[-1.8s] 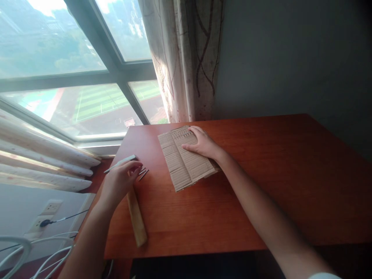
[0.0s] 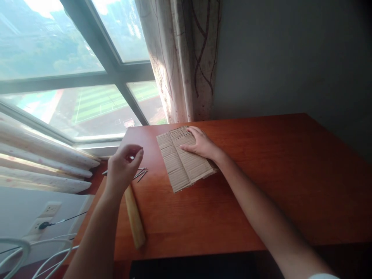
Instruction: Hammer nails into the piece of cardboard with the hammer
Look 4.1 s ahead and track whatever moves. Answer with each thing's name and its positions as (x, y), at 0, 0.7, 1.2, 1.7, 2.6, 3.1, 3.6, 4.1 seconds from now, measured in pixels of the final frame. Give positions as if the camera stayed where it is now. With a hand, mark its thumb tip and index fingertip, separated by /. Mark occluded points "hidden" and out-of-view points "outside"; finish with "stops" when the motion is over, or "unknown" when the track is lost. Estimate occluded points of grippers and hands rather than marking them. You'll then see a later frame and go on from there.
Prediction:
thin metal nail: hidden hidden (176, 139) (176, 117) hidden hidden hidden hidden
thin metal nail: hidden hidden hidden hidden hidden hidden (186, 134) (165, 120)
left hand: (143, 153)/(141, 151) (140, 162)/(140, 162) (174, 139)/(175, 138) (172, 117)/(172, 118) (140, 170)/(140, 164) (150, 151)/(154, 147) (182, 136)/(186, 135) (159, 119)/(160, 118)

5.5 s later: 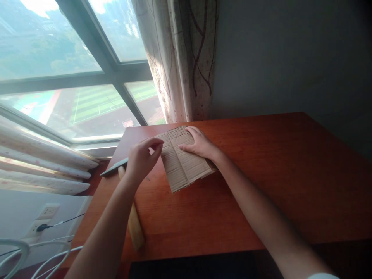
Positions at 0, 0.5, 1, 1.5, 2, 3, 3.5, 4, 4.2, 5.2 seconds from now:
brown corrugated cardboard piece: (183, 158) (182, 158) (183, 158) (183, 157) (183, 158) (150, 143) (153, 143) stops
thin metal nail: (188, 133) (185, 126) hidden hidden hidden hidden hidden hidden hidden hidden
left hand: (160, 146)/(163, 145) (182, 120)/(183, 122) (143, 155)/(142, 153) (138, 170)/(137, 167) (148, 173)/(150, 171) (170, 188)/(174, 189) (212, 173)/(216, 175) (208, 160)/(211, 165) (209, 160)/(210, 167) (206, 168)/(210, 170)
right hand: (179, 147)/(183, 129) (179, 147)/(184, 129) (179, 147)/(184, 129) (179, 147)/(184, 130) (179, 147)/(184, 129) (147, 136)/(152, 124) (200, 134)/(200, 133) (200, 152)/(195, 158) (200, 154)/(196, 161) (198, 161)/(193, 164)

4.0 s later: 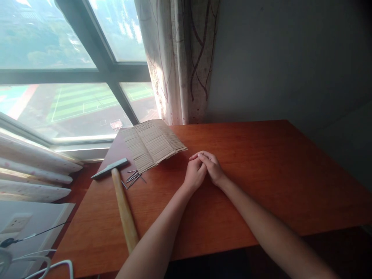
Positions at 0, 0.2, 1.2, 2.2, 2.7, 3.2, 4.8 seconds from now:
left hand: (206, 162)/(208, 167) (206, 162)/(207, 168) (203, 170)/(206, 172) (205, 173)/(211, 171) (206, 173)/(208, 172) (203, 177)/(206, 175) unknown
right hand: (198, 155)/(193, 160) (199, 156)/(194, 163) (197, 163)/(193, 165) (198, 171)/(198, 171) (201, 168)/(198, 170) (201, 173)/(190, 169) (202, 174)/(198, 173)

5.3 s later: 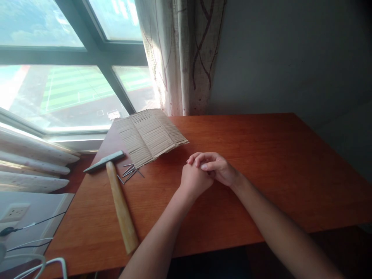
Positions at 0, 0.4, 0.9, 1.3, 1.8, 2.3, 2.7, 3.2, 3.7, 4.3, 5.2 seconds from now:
right hand: (205, 170)/(199, 169) (207, 169)/(201, 169) (206, 169)/(199, 168) (207, 168)/(202, 170) (205, 166)/(201, 171) (201, 163)/(195, 168) (203, 166)/(198, 170) (200, 158)/(197, 169) stops

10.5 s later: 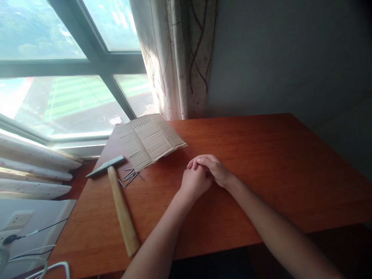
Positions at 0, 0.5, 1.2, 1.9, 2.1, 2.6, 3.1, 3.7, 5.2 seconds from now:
hammer with wooden handle: (118, 199) (118, 199) (118, 199) (118, 199) (118, 199) (118, 199) (118, 199) (118, 199) (110, 202)
left hand: (207, 175)/(207, 169) (212, 176)/(206, 176) (209, 175)/(211, 177) (175, 188)/(170, 193) (152, 175)/(149, 176) (143, 147)/(142, 145) (150, 142)/(148, 135) (150, 140)/(146, 132) (114, 175)/(105, 172)
right hand: (197, 162)/(196, 171) (199, 164)/(192, 165) (195, 157)/(188, 162) (200, 155)/(197, 156) (200, 156)/(196, 157) stops

